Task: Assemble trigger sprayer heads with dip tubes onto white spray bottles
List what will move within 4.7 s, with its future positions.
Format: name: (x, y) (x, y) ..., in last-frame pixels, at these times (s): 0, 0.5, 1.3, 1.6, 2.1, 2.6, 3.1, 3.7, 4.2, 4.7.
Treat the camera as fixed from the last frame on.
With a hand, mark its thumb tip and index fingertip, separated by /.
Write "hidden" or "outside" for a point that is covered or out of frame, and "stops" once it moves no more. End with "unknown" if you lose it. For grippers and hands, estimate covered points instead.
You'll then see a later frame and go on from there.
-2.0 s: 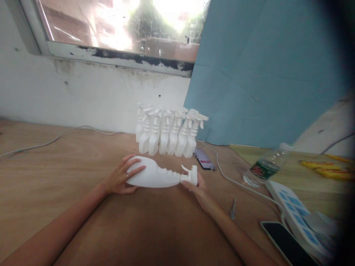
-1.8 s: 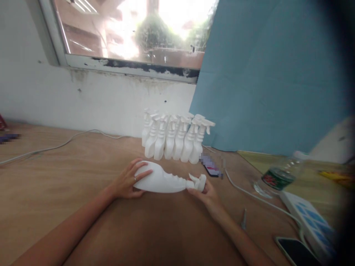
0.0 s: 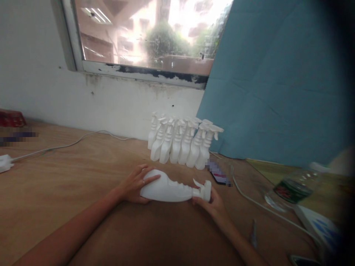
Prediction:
white plastic spray bottle: (164, 188) (164, 188) (165, 189) (163, 189) (163, 191) (164, 190) (146, 193) (143, 193) (143, 192) (143, 160)
white trigger sprayer head: (205, 191) (205, 191) (205, 191) (204, 193) (206, 198) (206, 198) (194, 208) (190, 208) (189, 210) (164, 151)
left hand: (148, 199)/(159, 176) (148, 199)/(159, 175) (149, 200)/(159, 175) (147, 201)/(158, 176) (147, 203)/(158, 178) (149, 200)/(160, 178) (172, 216)/(174, 191) (174, 216)/(183, 193) (172, 218)/(181, 196) (137, 166)/(138, 157)
right hand: (194, 195)/(199, 185) (194, 196)/(199, 183) (197, 194)/(194, 187) (193, 200)/(192, 192) (193, 201)/(196, 199) (192, 200)/(194, 200) (180, 211)/(185, 208) (176, 211)/(177, 203) (175, 213)/(177, 207) (193, 199)/(198, 180)

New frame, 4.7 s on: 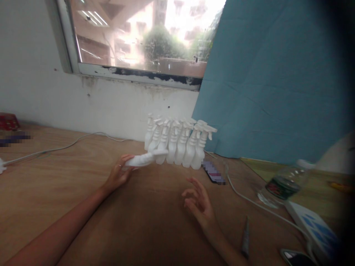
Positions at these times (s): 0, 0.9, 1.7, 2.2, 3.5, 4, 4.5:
white plastic spray bottle: (138, 161) (144, 147) (146, 146) (147, 148) (147, 148) (147, 148) (146, 145)
white trigger sprayer head: (159, 151) (148, 121) stops
left hand: (132, 167)/(133, 158) (144, 157)/(140, 144) (143, 160)/(142, 151) (146, 168)/(147, 167) (144, 165)/(140, 167) (140, 160)/(134, 167) (147, 153)/(141, 148)
right hand: (187, 198)/(191, 179) (175, 204)/(175, 190) (177, 201)/(175, 194) (177, 200)/(175, 197) (176, 201)/(174, 199) (188, 194)/(183, 212) (191, 187)/(185, 203)

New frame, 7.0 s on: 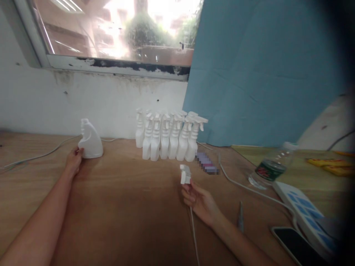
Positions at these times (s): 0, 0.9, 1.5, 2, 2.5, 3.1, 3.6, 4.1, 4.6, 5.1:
white trigger sprayer head: (185, 175) (170, 187) (164, 190) (149, 181) (151, 183) (153, 185) (154, 196) (153, 185) (156, 183) (159, 188)
thin translucent dip tube: (195, 235) (197, 238) (216, 250) (217, 209) stops
metal tweezers: (241, 219) (241, 219) (241, 219) (241, 230) (190, 186) (173, 204) (181, 200) (170, 206) (175, 206) (188, 193)
right hand: (190, 182)/(190, 186) (178, 188)/(175, 190) (181, 184)/(178, 181) (244, 220)/(228, 211) (187, 181)/(185, 181) (171, 201)/(163, 198) (177, 191)/(172, 199) (168, 206)/(159, 200) (170, 200)/(162, 196) (182, 186)/(177, 185)

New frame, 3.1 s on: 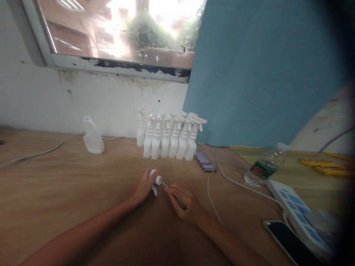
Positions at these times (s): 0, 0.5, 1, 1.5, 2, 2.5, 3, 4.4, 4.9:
white trigger sprayer head: (155, 180) (157, 189) (156, 180) (158, 178) (160, 184) (157, 182) stops
white plastic spray bottle: (148, 145) (148, 145) (148, 145) (148, 145) (148, 145) (148, 145) (134, 149) (156, 197) (160, 199)
white trigger sprayer head: (151, 117) (151, 117) (151, 117) (151, 117) (151, 117) (151, 118) (131, 117) (209, 173) (217, 174)
metal tweezers: (174, 196) (181, 192) (171, 198) (176, 198) (187, 187) (188, 188) (196, 188) hidden hidden
left hand: (157, 171)/(155, 175) (162, 175)/(157, 182) (155, 168)/(154, 176) (159, 176)/(158, 169) (160, 179)/(157, 173) (151, 153)/(144, 144) (130, 156)/(128, 151) (144, 175)/(165, 213) unknown
right hand: (171, 196)/(164, 193) (177, 186)/(172, 194) (169, 200)/(160, 195) (170, 195)/(162, 191) (181, 183)/(176, 182) (179, 183)/(175, 183) (187, 181)/(181, 181) (204, 181)/(197, 171) (212, 184)/(203, 170)

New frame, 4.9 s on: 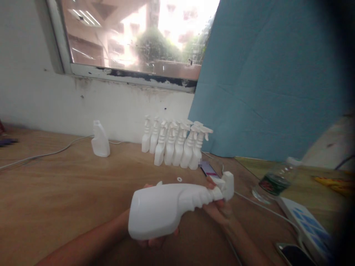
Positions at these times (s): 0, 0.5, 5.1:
white plastic spray bottle: (165, 208) (138, 166) (119, 145)
white trigger sprayer head: (225, 186) (259, 164) (199, 191)
thin translucent dip tube: hidden (265, 223) (222, 247)
metal tweezers: hidden (246, 180) (218, 211)
right hand: (219, 196)/(209, 181) (261, 171)/(256, 169) (204, 193)/(198, 195)

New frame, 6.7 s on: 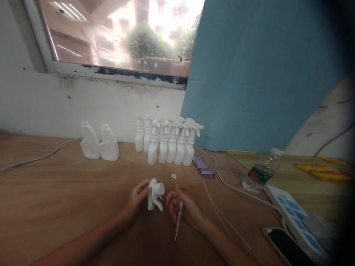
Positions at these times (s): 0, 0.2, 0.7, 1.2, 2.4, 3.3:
white trigger sprayer head: (155, 193) (142, 185) (144, 191) hidden (151, 200) hidden
metal tweezers: (180, 215) (185, 204) (172, 198) (171, 203) (178, 202) (172, 197)
left hand: (153, 187)/(154, 182) (142, 175)/(149, 179) (147, 179)/(145, 185) unknown
right hand: (177, 183)/(168, 204) (185, 181)/(178, 200) (169, 199)/(164, 193) (167, 205)/(162, 197) (174, 197)/(167, 200) (173, 193)/(163, 193)

